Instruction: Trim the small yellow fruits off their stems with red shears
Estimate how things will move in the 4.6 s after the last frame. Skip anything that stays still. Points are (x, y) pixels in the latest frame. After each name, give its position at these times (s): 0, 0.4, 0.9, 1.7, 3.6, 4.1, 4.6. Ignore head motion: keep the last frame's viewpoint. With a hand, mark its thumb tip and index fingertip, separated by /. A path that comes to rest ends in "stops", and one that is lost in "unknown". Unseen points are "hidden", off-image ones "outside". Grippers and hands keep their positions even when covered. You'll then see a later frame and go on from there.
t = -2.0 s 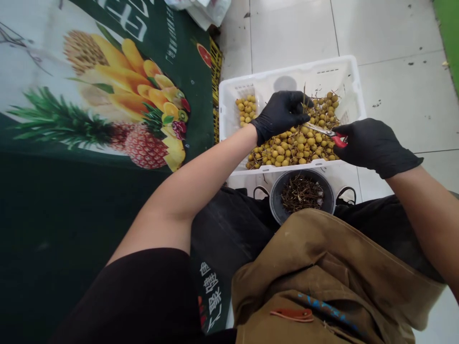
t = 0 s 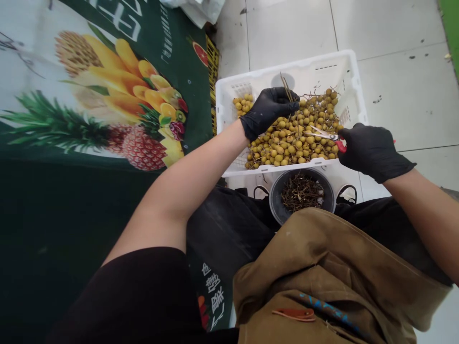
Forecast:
red-handled shears: (340, 143) (324, 141) (361, 126) (329, 137) (334, 126) (327, 131) (340, 118)
fruit stem sprig: (289, 93) (296, 98) (298, 194) hidden hidden hidden hidden
left hand: (302, 106)/(295, 102) (308, 108)/(303, 106) (295, 198)/(304, 188) (260, 142)/(257, 151) (255, 162)/(255, 160) (235, 149)/(237, 148) unknown
right hand: (340, 146)/(342, 144) (326, 143)/(330, 143) (354, 134)/(360, 135) (321, 143)/(327, 138) (328, 132)/(334, 132) (321, 138)/(325, 132) (329, 126)/(335, 118)

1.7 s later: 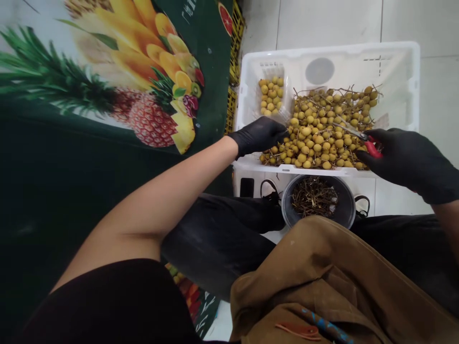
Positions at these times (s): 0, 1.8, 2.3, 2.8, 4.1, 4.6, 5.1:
red-handled shears: (371, 145) (380, 134) (369, 138) (394, 126) (398, 119) (374, 136) (364, 145)
forked fruit stem bunch: hidden hidden hidden hidden (328, 92) (347, 115) (338, 100)
left hand: (287, 136)/(281, 146) (271, 155)/(272, 152) (256, 139)/(257, 137) unknown
right hand: (361, 152)/(366, 146) (372, 140)/(376, 140) (362, 145)/(364, 138) (380, 134)/(384, 124) (392, 124)/(393, 119) (363, 138)/(372, 133) (363, 149)/(366, 149)

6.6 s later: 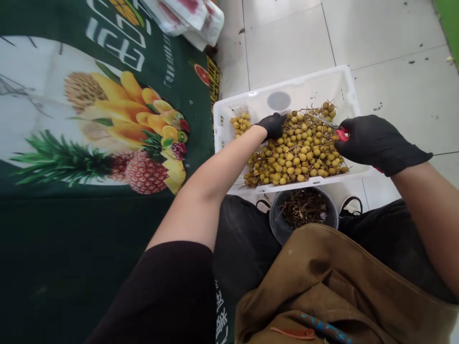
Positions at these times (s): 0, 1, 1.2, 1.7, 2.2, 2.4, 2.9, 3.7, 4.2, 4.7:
red-handled shears: (341, 134) (343, 135) (337, 144) (326, 157) (321, 161) (332, 161) (323, 161) (338, 163) (362, 151) (397, 119)
forked fruit stem bunch: (285, 117) (287, 107) (274, 104) (285, 100) (302, 109) (287, 95) (295, 101) (304, 119) (313, 223) hidden
left hand: (281, 134)/(286, 116) (287, 104)/(287, 112) (284, 99)/(280, 111) (296, 99)/(289, 107) (315, 108)/(309, 116) (305, 91)/(298, 107) (305, 97)/(303, 110) (312, 118)/(311, 123) (310, 229)/(326, 219) (311, 137)/(315, 131)
right hand: (338, 140)/(340, 142) (340, 144)/(341, 145) (334, 153)/(335, 153) (326, 167)/(327, 166) (321, 167)/(324, 168) (329, 168)/(334, 165) (322, 166)/(328, 166) (310, 162)/(330, 164) (340, 155)/(353, 164) (377, 122)/(375, 118)

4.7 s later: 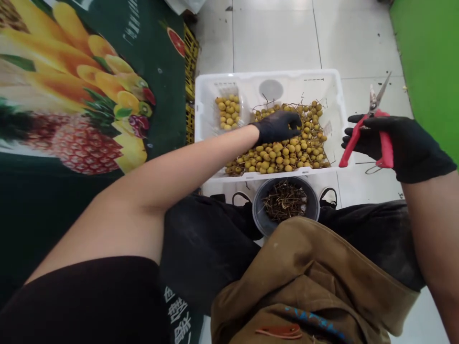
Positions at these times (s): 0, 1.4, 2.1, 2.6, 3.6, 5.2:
red-handled shears: (372, 120) (335, 137) (311, 152) (298, 155) (304, 169) (370, 113)
long curved fruit stem: hidden (280, 76) (274, 83) (255, 61) (248, 81) hidden
left hand: (297, 132)/(300, 127) (292, 78)/(280, 103) (282, 82)/(277, 111) (273, 47)/(265, 86) (251, 61)/(254, 87) (316, 143)/(312, 133)
right hand: (358, 121)/(356, 118) (321, 146)/(327, 148) (297, 149)/(310, 162) (291, 148)/(294, 162) (295, 167)/(297, 178) (356, 115)/(362, 130)

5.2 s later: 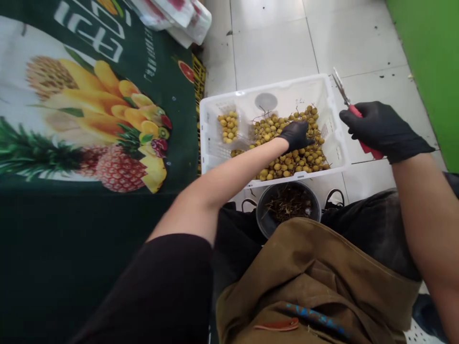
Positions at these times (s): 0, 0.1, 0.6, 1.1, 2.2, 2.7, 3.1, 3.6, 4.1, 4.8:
red-handled shears: (354, 112) (354, 113) (354, 119) (330, 141) (297, 151) (297, 154) (300, 149) (299, 157) (305, 154) (308, 159)
thin branched fruit stem: hidden hidden hidden (276, 113) (261, 124) (258, 114) (258, 114) (264, 123) (262, 122) (272, 129)
left hand: (313, 144)/(307, 135) (316, 143)/(311, 133) (314, 135)/(314, 134) (283, 119)/(272, 116) (273, 131)/(264, 127) (268, 116)/(255, 116) (271, 117)/(256, 117) (283, 130)/(269, 126) (278, 134)/(268, 129) (284, 148)/(276, 142)
right hand: (341, 115)/(348, 129) (341, 115)/(349, 129) (343, 122)/(353, 134) (314, 134)/(325, 152) (278, 142)/(291, 159) (285, 144)/(295, 157) (287, 155)/(304, 165) (295, 160)/(305, 169) (299, 160)/(307, 165) (304, 164)/(314, 167)

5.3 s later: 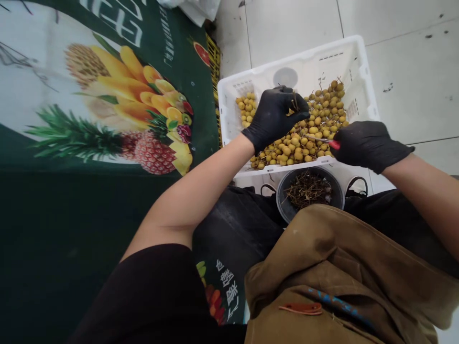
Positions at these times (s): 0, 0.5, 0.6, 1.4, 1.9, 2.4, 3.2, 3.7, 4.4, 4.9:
red-handled shears: (333, 144) (376, 115) (377, 112) (377, 91) (373, 100) (382, 112) (378, 117) (369, 118) (367, 121) (371, 120)
right hand: (333, 142)/(341, 145) (361, 123)/(374, 135) (360, 120)/(376, 132) (361, 100)/(373, 112) (357, 105)/(364, 116) (360, 118)/(374, 129) (362, 124)/(373, 132) (352, 126)/(361, 133) (354, 129)/(362, 135) (359, 127)/(365, 135)

